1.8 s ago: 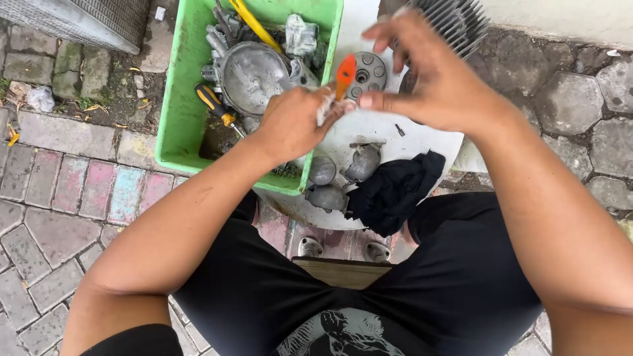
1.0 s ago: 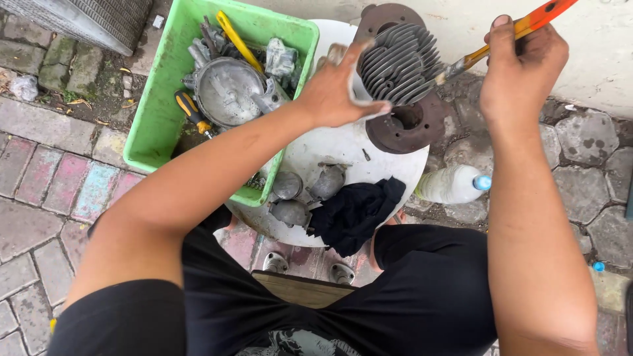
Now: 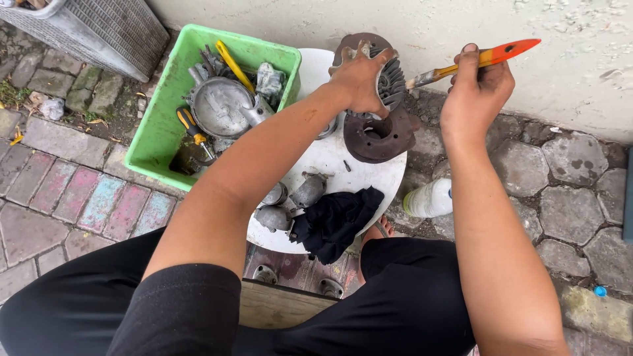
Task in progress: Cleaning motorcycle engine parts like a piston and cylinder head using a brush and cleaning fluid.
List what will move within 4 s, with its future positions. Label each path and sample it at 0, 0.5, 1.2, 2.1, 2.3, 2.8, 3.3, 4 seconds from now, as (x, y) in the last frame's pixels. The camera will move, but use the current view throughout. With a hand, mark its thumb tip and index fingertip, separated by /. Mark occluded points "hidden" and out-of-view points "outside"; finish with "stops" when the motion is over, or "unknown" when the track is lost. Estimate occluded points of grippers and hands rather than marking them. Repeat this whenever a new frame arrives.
orange and yellow paintbrush: (470, 62) (471, 55) (465, 49) (302, 96) (280, 103) (233, 119) (238, 127) (226, 136)
gray finned cylinder head: (379, 82) (379, 85) (377, 86) (231, 117) (230, 122) (235, 139) (237, 150) (233, 138)
left hand: (389, 120)/(394, 52) (381, 123)/(394, 75) (369, 130)/(396, 71) (165, 104)/(230, 115) (175, 104)/(233, 106) (176, 120)/(221, 121) (190, 123)/(236, 130) (189, 110)/(234, 116)
right hand: (474, 48)/(460, 62) (480, 41)/(467, 52) (474, 34)/(458, 45) (295, 87)/(299, 96) (271, 99)/(275, 102) (224, 121)/(222, 117) (231, 124)/(235, 114) (207, 135)/(213, 150)

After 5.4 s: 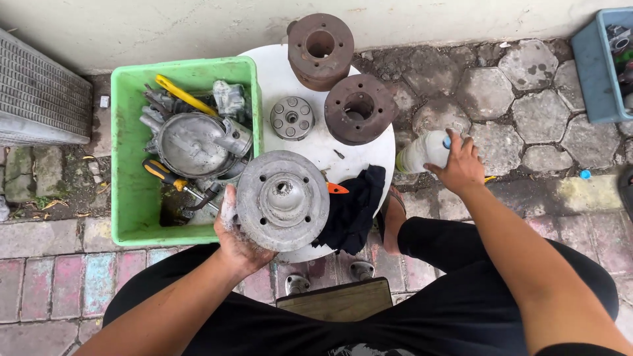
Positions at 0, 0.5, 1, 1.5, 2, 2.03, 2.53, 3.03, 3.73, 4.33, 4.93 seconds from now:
orange and yellow paintbrush: (334, 188) (304, 188) (178, 139) (147, 149) (160, 153) (162, 154) (157, 151) hidden hidden hidden hidden
gray finned cylinder head: (282, 201) (255, 205) (116, 183) (87, 190) (101, 192) (103, 192) (98, 190) (191, 197) (170, 195) (195, 193) (192, 200)
plastic soap bottle with blue cap: (425, 153) (470, 103) (472, 72) (476, 30) (361, 81) (374, 60) (482, 13) (304, 93) (307, 89) (314, 151) (310, 155)
left hand: (226, 182)/(277, 179) (197, 200)/(247, 178) (17, 219)/(92, 156) outside/(82, 172) outside/(85, 176) outside/(87, 175) outside/(88, 169) (124, 197)/(198, 165) (107, 199)/(164, 163) (146, 186)/(187, 162) (146, 191)/(188, 168)
right hand: (424, 164)/(450, 128) (492, 82)/(522, 65) unknown

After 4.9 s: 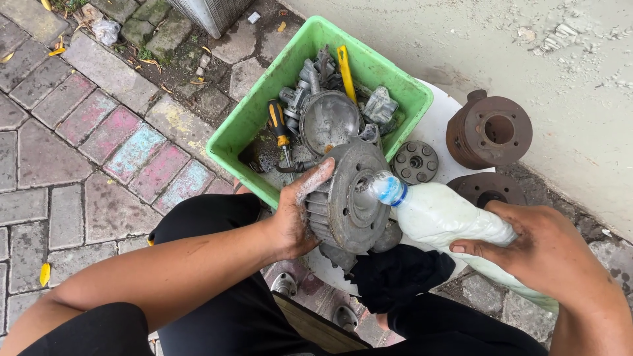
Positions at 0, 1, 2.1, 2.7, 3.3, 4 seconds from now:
gray finned cylinder head: (350, 197) (353, 207) (344, 188) (322, 175) (332, 201) (353, 207)
plastic soap bottle with blue cap: (467, 235) (461, 227) (444, 262) (447, 256) (459, 233) (445, 268)
left hand: (329, 163)/(362, 164) (336, 174)/(365, 176) (324, 158)/(357, 158) (292, 145)/(329, 143) (313, 165)/(345, 167) (335, 170)/(367, 175)
right hand: (460, 260)/(480, 206) (452, 249)/(475, 225) (439, 294)/(454, 266) (440, 280)/(466, 258) (443, 247)/(461, 235) (441, 295)/(451, 262)

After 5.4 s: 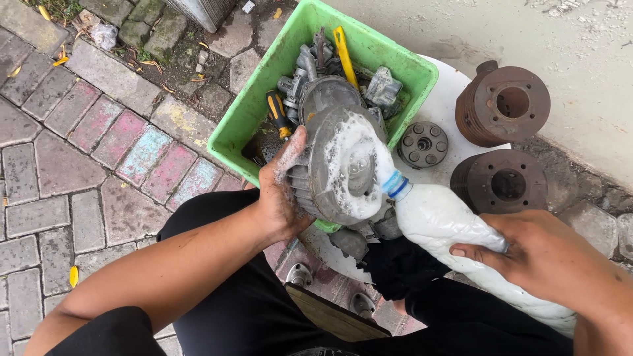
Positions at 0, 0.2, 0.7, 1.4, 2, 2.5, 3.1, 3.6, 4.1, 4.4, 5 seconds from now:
orange and yellow paintbrush: hidden hidden hidden hidden (463, 240) (459, 221) (453, 192) outside (522, 322) (408, 297) (404, 282)
gray finned cylinder head: (341, 164) (338, 161) (380, 206) (392, 232) (411, 211) (386, 229) (363, 191) (391, 234) (350, 254) (342, 213) (379, 226)
plastic soap bottle with blue cap: (475, 249) (470, 267) (457, 295) (505, 278) (529, 278) (506, 247) (509, 259) stops
left hand: (299, 135)/(330, 126) (296, 131)/(326, 117) (352, 173)/(378, 170) (372, 196)/(401, 197) (376, 183)/(402, 165) (313, 171)/(361, 152) (247, 139)/(330, 120) (273, 217)/(362, 174) (270, 249)/(334, 218) (287, 200)/(334, 188) (331, 203)/(381, 200)
right hand: (458, 261)/(465, 239) (459, 285)/(462, 255) (461, 320)/(446, 288) (494, 291)/(487, 261) (523, 283)/(538, 281) (488, 259)/(526, 265) (428, 177)/(427, 152) outside (498, 321)/(496, 299) (388, 294)/(380, 289) (382, 264)/(382, 261)

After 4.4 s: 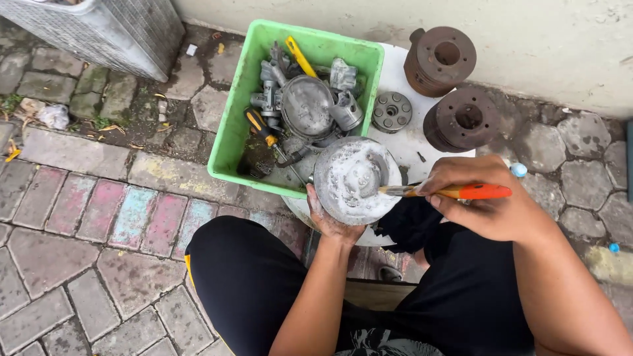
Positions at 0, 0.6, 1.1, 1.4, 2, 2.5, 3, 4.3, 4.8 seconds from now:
orange and yellow paintbrush: (445, 192) (436, 188) (422, 176) (388, 172) (400, 162) (399, 169) (400, 177) (423, 159) (414, 181)
gray finned cylinder head: (356, 181) (389, 182) (381, 177) (354, 176) (366, 175) (367, 178) (362, 175) (362, 172) (358, 171)
left hand: (308, 185)/(340, 166) (344, 178)/(381, 163) (334, 174)/(365, 159) (307, 176)/(339, 159) (319, 175)/(349, 161) (322, 172)/(352, 160) (318, 174)/(348, 158) (319, 176)/(345, 159) (316, 173)/(342, 159)
right hand: (431, 197)/(422, 198) (415, 183)/(413, 183) (405, 166)/(405, 172) (372, 168)/(371, 166) (385, 169)/(379, 163) (383, 171)/(377, 172) (385, 166)/(381, 175) (408, 154)/(410, 162) (399, 175)/(401, 187)

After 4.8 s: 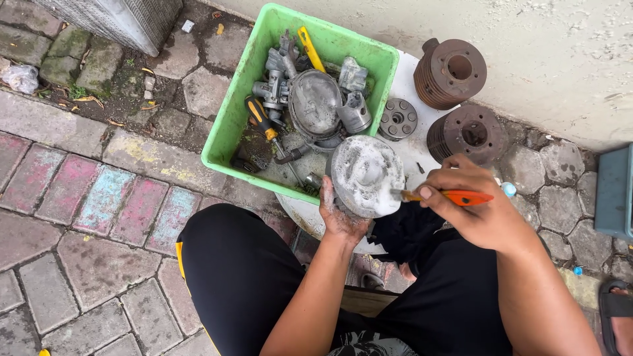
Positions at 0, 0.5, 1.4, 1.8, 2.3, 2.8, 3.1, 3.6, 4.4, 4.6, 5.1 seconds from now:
orange and yellow paintbrush: (440, 197) (430, 194) (421, 191) (419, 202) (423, 200) (433, 181) (427, 192) (427, 181) (433, 186) (430, 193) (428, 190)
left hand: (325, 176)/(350, 163) (326, 177)/(355, 163) (325, 176)/(355, 164) (327, 176)/(357, 165) (333, 181)/(358, 169) (329, 178)/(356, 162) (330, 176)/(364, 163) (330, 178)/(356, 159) (332, 181)/(353, 165) stops
right hand: (425, 189)/(423, 202) (417, 186)/(410, 197) (414, 187)/(405, 199) (407, 192)/(394, 198) (412, 190)/(394, 195) (423, 181)/(414, 184) (414, 189)/(403, 185) (413, 182)/(405, 175) (420, 183)/(413, 181) (414, 192)/(409, 194) (415, 188)/(409, 189)

